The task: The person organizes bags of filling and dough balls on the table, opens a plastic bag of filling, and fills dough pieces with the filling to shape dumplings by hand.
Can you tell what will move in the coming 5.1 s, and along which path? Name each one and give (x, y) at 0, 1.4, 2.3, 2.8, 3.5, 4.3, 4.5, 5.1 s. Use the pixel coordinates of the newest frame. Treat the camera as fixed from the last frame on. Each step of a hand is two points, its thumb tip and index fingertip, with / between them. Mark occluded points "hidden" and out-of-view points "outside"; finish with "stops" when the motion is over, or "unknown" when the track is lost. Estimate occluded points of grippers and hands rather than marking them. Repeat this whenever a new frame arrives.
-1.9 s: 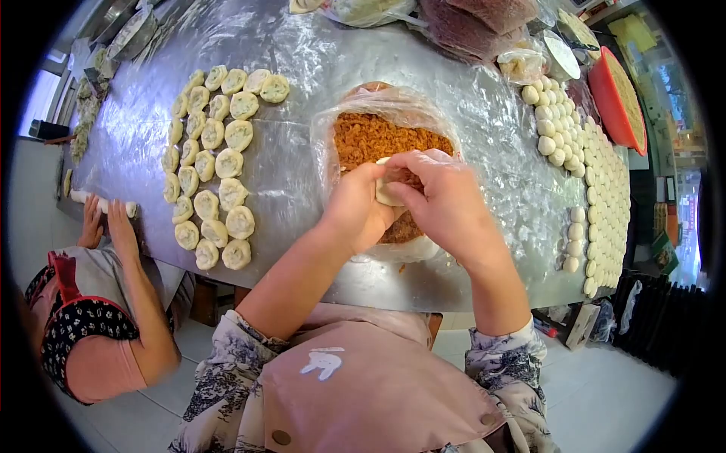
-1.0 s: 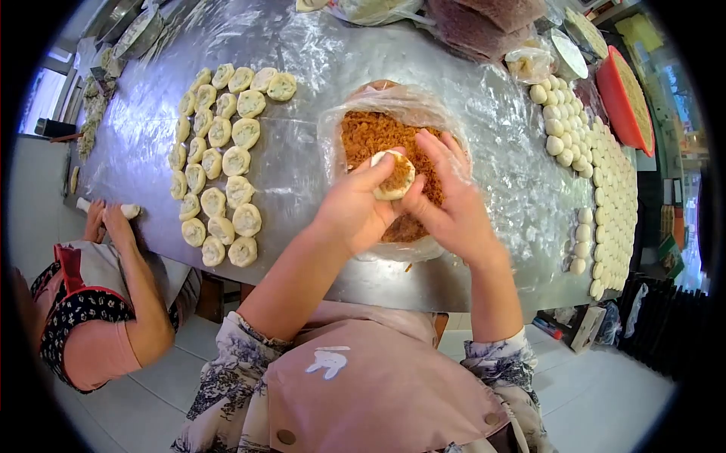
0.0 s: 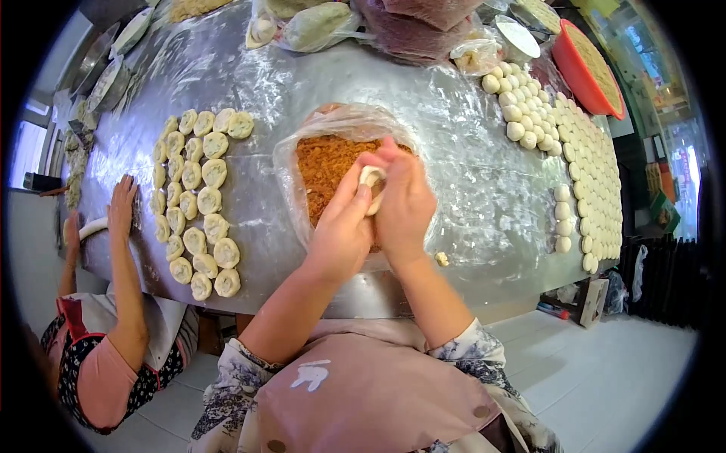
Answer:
white dough piece: (371, 188) (330, 202) (348, 209) (546, 250) (563, 257) (558, 262) stops
white dough piece: (226, 253) (226, 253) (226, 253) (226, 253) (226, 253) (226, 253) (227, 256) (275, 205)
left hand: (361, 179)/(377, 158) (282, 158)/(331, 174) (306, 169)/(362, 171) (333, 182)/(355, 166) (368, 222)/(386, 207) (218, 267)/(210, 247) (228, 262)/(228, 244) (267, 192)/(287, 177)
right hand: (399, 158)/(381, 151) (329, 212)/(349, 163) (366, 186)/(340, 203) (539, 240)/(544, 241) (552, 253)/(569, 255) (409, 241)/(419, 211) (400, 235)/(411, 202) (345, 211)/(352, 184)

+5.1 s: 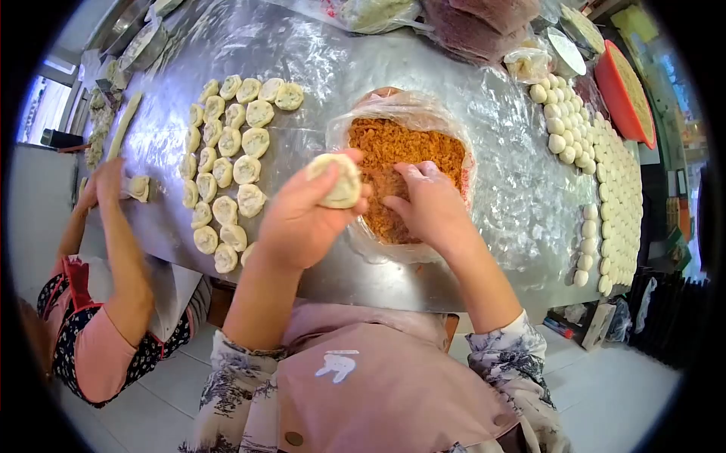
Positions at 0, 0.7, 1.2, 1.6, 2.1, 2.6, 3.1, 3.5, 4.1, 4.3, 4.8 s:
white dough piece: (335, 181) (393, 182) (401, 184) (402, 181) (402, 184) (406, 184) (432, 179) (416, 178) (431, 181) (417, 191) (400, 194)
left hand: (330, 166)/(351, 154) (394, 172)/(404, 161) (393, 159)/(412, 154) (407, 168)/(415, 159) (396, 167)/(414, 158) (415, 184)/(429, 169) (417, 175)/(423, 150) (422, 185)/(436, 158) (415, 165)/(439, 151) (397, 143)/(426, 165) (355, 149)/(412, 163)
right hand: (395, 198)/(404, 171) (434, 183)/(434, 169) (422, 184)/(416, 155) (427, 185)/(421, 150) (402, 198)/(426, 141) (417, 178)/(410, 168) (459, 155)/(434, 145) (440, 163)/(405, 162) (449, 149)/(460, 116) (477, 164)/(450, 119) (424, 180)/(396, 176)

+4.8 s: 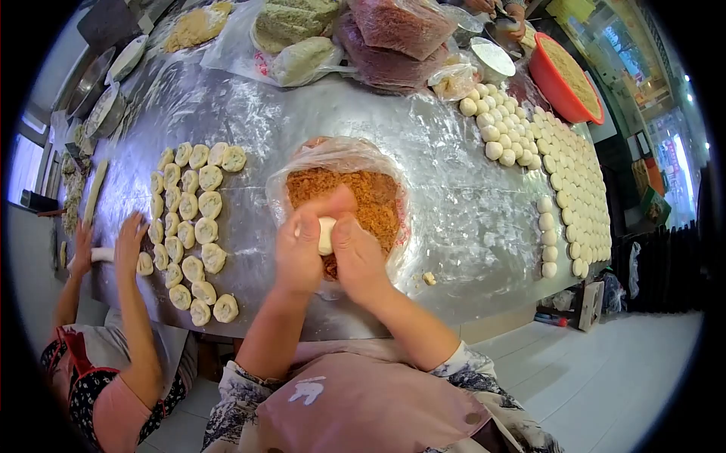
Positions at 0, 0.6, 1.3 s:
white dough piece: (326, 236) (333, 238) (340, 239)
left hand: (279, 205)/(334, 206) (308, 219)/(338, 194) (299, 206)/(343, 216)

